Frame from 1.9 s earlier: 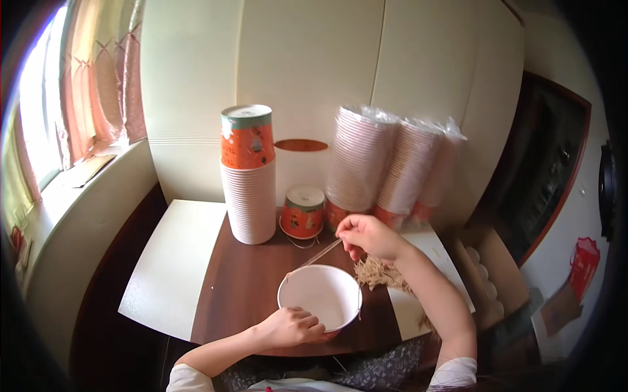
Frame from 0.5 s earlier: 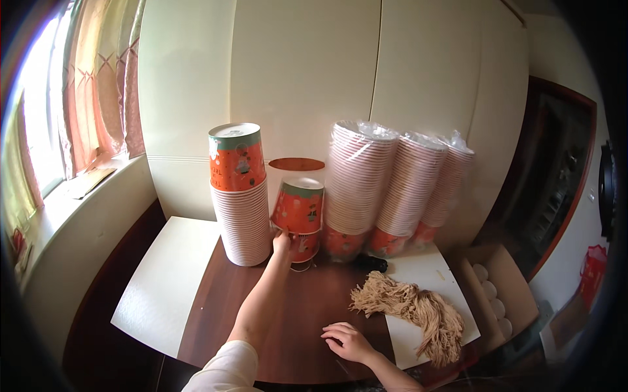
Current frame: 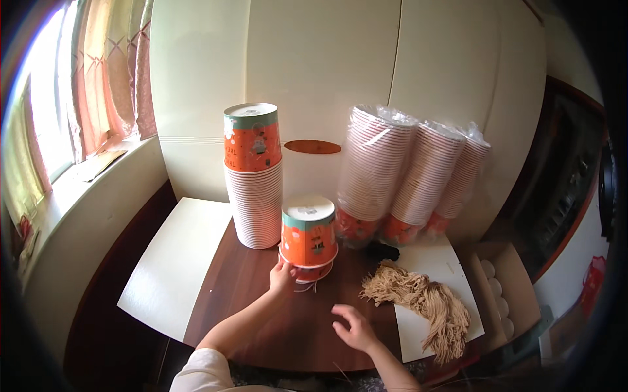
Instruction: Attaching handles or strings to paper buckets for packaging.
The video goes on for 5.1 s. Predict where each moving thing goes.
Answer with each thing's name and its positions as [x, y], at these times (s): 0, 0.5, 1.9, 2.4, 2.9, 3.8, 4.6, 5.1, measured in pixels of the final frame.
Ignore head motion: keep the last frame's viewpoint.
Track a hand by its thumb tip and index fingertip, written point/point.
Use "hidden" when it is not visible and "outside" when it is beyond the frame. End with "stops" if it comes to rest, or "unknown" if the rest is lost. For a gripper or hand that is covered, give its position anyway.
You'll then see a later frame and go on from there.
orange paper bucket with string handle: [308, 232] [292, 268] [218, 267] [193, 264] stops
orange paper bucket with string handle: [312, 269] [288, 304] hidden hidden hidden hidden hidden hidden
orange paper bucket: [252, 138] [252, 138] [252, 138] [252, 138] [252, 138] [255, 109] [244, 106] [252, 111]
left hand: [289, 260]/[292, 260] [275, 280]/[256, 245] [240, 269]/[226, 263] [218, 253]/[210, 251] [208, 218]/[199, 208] [253, 93]/[256, 89] [242, 82]/[247, 78] [254, 88]/[260, 87]
right hand: [334, 324]/[335, 310] [307, 287]/[321, 261] [268, 309]/[263, 301] [237, 313]/[230, 305] [281, 326]/[264, 310] outside/[454, 382] [273, 174]/[266, 148] [268, 167]/[266, 151]

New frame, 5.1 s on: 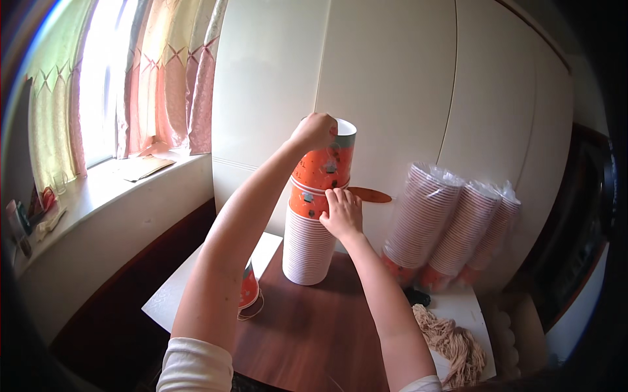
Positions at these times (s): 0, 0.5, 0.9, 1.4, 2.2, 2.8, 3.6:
orange paper bucket: [325, 157] [325, 143] [311, 83] [358, 306] [347, 336] [357, 336] [357, 329]
left hand: [328, 135]/[333, 134] [326, 114]/[331, 112] [261, 87]/[263, 80] [318, 326]/[327, 323] [315, 376]/[319, 361] [335, 362]/[340, 356] outside/[376, 375]
right hand: [328, 210]/[329, 194] [322, 219]/[329, 200] [335, 237]/[344, 214] [369, 339]/[392, 306] [438, 329]/[443, 330] [437, 330]/[441, 334] outside/[356, 390]

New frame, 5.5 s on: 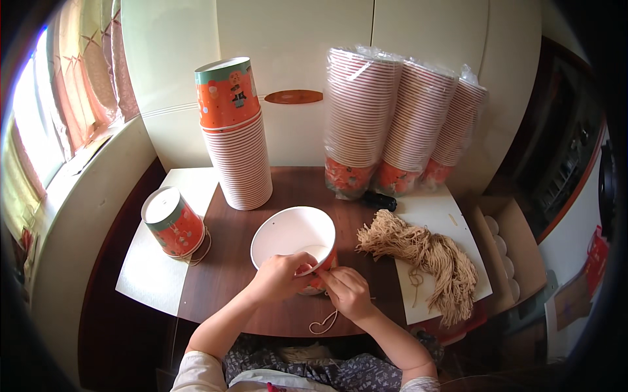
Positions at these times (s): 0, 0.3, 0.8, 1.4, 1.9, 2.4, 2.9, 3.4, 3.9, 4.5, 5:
orange paper bucket: [294, 248] [292, 248] [289, 249] [284, 241] [282, 252] [284, 258] [329, 277] stops
piece of twine: [326, 319] [327, 320] [327, 319] [328, 318] [328, 318] [335, 313] [337, 322] [343, 322] stops
left hand: [314, 276]/[312, 264] [312, 272]/[314, 265] [309, 272]/[310, 271] [299, 287]/[304, 277] [307, 285]/[302, 283] [255, 249]/[248, 230] [289, 290]/[283, 270] [288, 291]/[290, 278] stops
right hand: [326, 281]/[321, 270] [328, 279]/[323, 272] [321, 285]/[318, 279] [322, 282]/[321, 278] [326, 282]/[326, 280] [342, 275]/[340, 270] [306, 266]/[308, 265] [307, 280]/[307, 279] [303, 279]/[303, 277] stops

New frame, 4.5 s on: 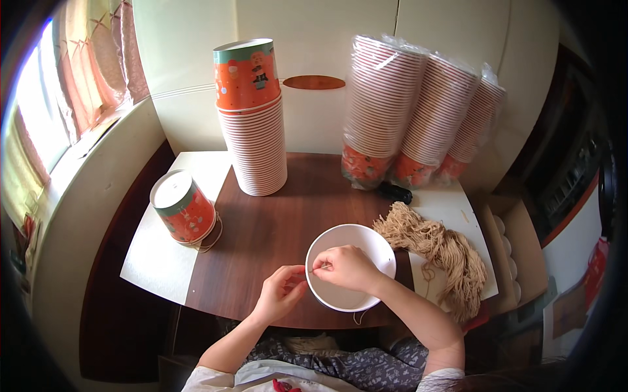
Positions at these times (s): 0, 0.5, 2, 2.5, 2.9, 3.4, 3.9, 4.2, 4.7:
piece of twine: [358, 317] [358, 317] [348, 291] [325, 288] [336, 289] [338, 291] [322, 294] [315, 299] [306, 306]
left hand: [304, 283]/[305, 271] [304, 282]/[305, 271] [284, 268]/[284, 270] [309, 261]/[312, 258] [314, 266]/[318, 262] [310, 263]/[316, 262] [304, 258]/[309, 261] [307, 266]/[306, 265] [306, 271]/[304, 267]
right hand: [317, 269]/[317, 267] [317, 271]/[314, 268] [326, 277]/[322, 268] [320, 267]/[317, 261] [305, 255]/[305, 247] [315, 269]/[319, 265] [316, 274]/[316, 271] [316, 285]/[315, 280] [317, 270]/[316, 264]

